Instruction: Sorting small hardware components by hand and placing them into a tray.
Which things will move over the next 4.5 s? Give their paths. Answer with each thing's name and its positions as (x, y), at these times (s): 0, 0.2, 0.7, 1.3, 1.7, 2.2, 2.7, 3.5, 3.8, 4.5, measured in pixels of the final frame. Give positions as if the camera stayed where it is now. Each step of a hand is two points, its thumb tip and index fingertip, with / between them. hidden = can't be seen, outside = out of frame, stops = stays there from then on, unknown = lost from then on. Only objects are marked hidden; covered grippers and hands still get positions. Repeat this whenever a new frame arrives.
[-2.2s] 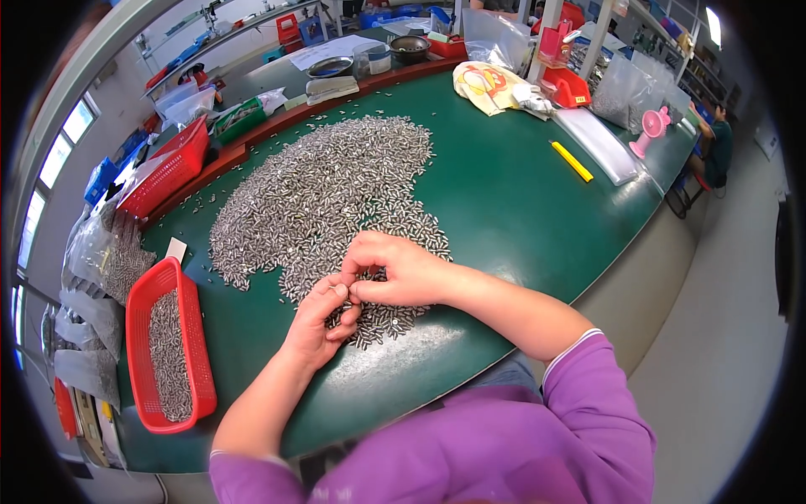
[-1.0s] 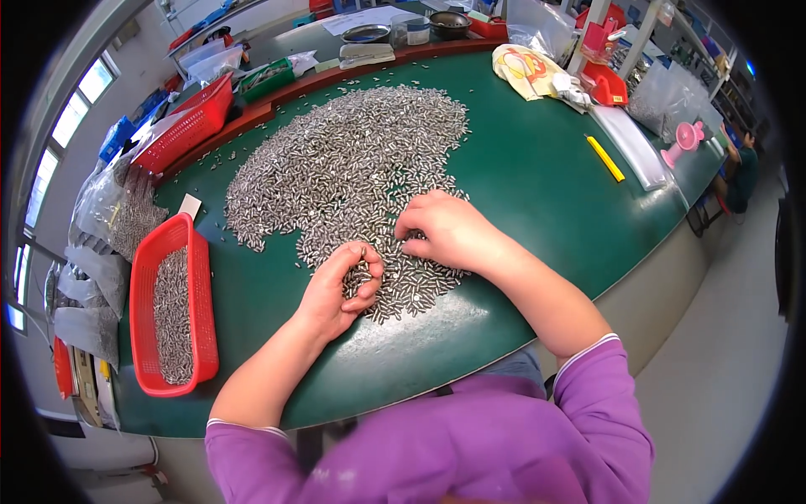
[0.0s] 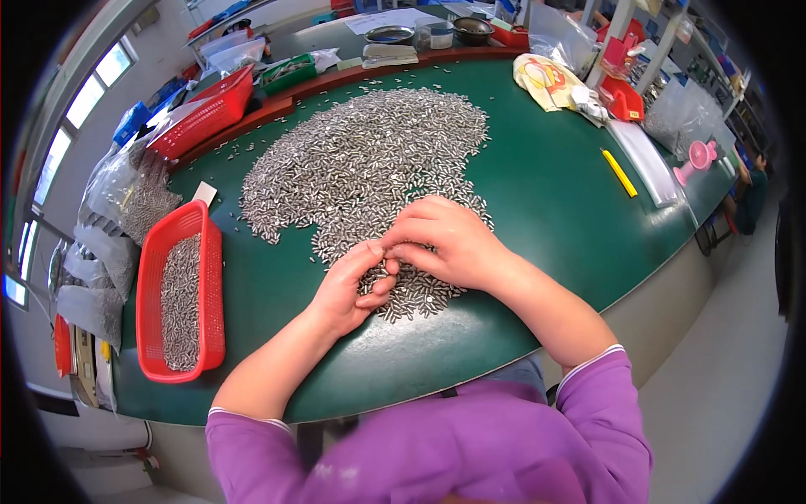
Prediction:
yellow utility knife: (620, 173) (620, 173) (620, 173) (620, 173) (620, 173) (613, 176) (616, 295) (555, 354) (539, 355) (529, 353)
handful of small metal pins: (373, 276) (373, 273) (171, 213) hidden hidden hidden hidden hidden hidden hidden
left hand: (376, 246)/(385, 251) (378, 244)/(387, 249) (155, 190)/(163, 187) (170, 201)/(172, 198) (431, 314)/(435, 307) (465, 334)/(472, 325) (476, 334)/(478, 327) (494, 331)/(498, 324) (493, 336)/(502, 329) (493, 334)/(498, 332)
right hand: (401, 252)/(392, 242) (405, 240)/(394, 223) (407, 228)/(398, 215) (405, 219)/(396, 207) (556, 142)/(555, 124) (614, 182)/(613, 173) (621, 306)/(608, 290) (551, 362)/(558, 361) (542, 381)/(548, 349) (534, 389)/(542, 357)

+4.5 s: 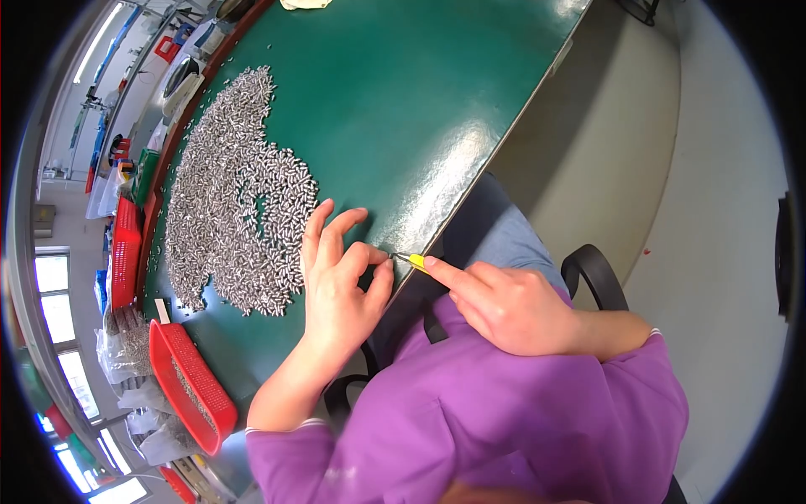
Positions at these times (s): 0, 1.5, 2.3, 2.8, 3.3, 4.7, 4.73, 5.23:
yellow utility knife: (423, 263) (420, 261) (394, 90) (381, 97) stops
small metal pin: (390, 257) (390, 258) (299, 239) hidden hidden hidden hidden hidden
left hand: (378, 265)/(375, 263) (378, 266)/(375, 264) (297, 245)/(288, 244) (249, 249)/(245, 242) (245, 244)/(246, 231) (251, 247)/(258, 234) (251, 247)/(258, 233) (254, 244)/(264, 223)
right hand: (466, 296)/(435, 263) (464, 299)/(431, 263) (441, 108)/(400, 88) (295, 171)/(289, 163) (261, 203)/(256, 194) (287, 206)/(276, 197) (286, 206)/(276, 198) (254, 234)/(231, 225)

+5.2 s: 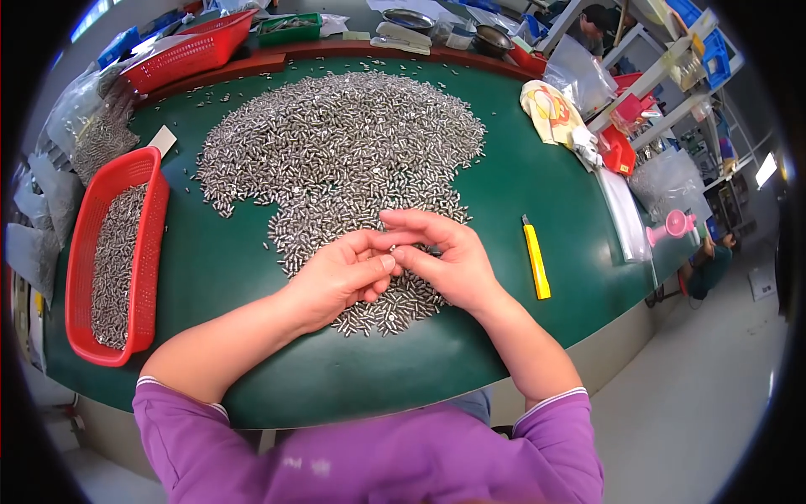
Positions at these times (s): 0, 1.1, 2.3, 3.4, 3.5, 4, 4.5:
left hand: (392, 257)/(402, 244) (385, 250)/(391, 251) (384, 250)/(393, 247) (374, 249)/(389, 248) (374, 252)/(389, 246) (375, 252)/(389, 248) (384, 255)/(392, 252)
right hand: (400, 250)/(386, 215) (403, 253)/(390, 231) (398, 253)/(395, 232) (416, 249)/(412, 236) (413, 253)/(409, 242) (434, 252)/(431, 237) (412, 242)/(409, 233)

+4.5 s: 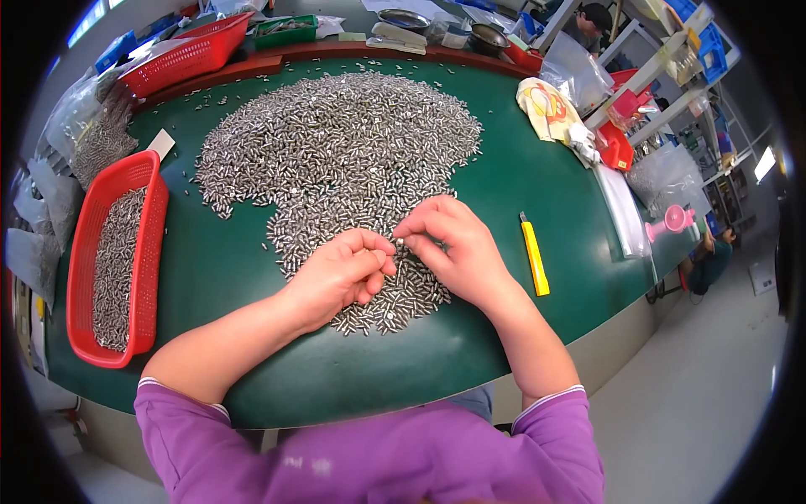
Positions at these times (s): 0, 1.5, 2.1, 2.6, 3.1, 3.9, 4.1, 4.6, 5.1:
left hand: (382, 254)/(390, 250) (390, 254)/(393, 253) (372, 241)/(386, 251) (376, 246)/(388, 249) (379, 248)/(390, 249) (373, 240)/(386, 248) (379, 244)/(389, 250) (378, 242)/(388, 251) (380, 249)/(390, 246)
right hand: (410, 240)/(407, 231) (401, 254)/(380, 217) (405, 240)/(406, 231) (409, 235)/(410, 228) (398, 252)/(403, 238) (410, 250)/(408, 240) (408, 242)/(405, 226) (410, 246)/(399, 224) (402, 240)/(400, 233)

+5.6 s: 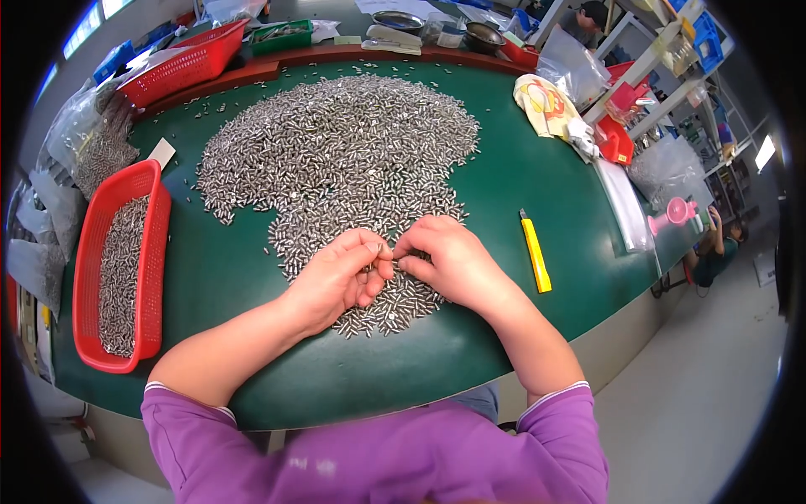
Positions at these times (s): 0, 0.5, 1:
right hand: (409, 262)/(405, 250) (401, 246)/(394, 224) (400, 264)/(395, 250)

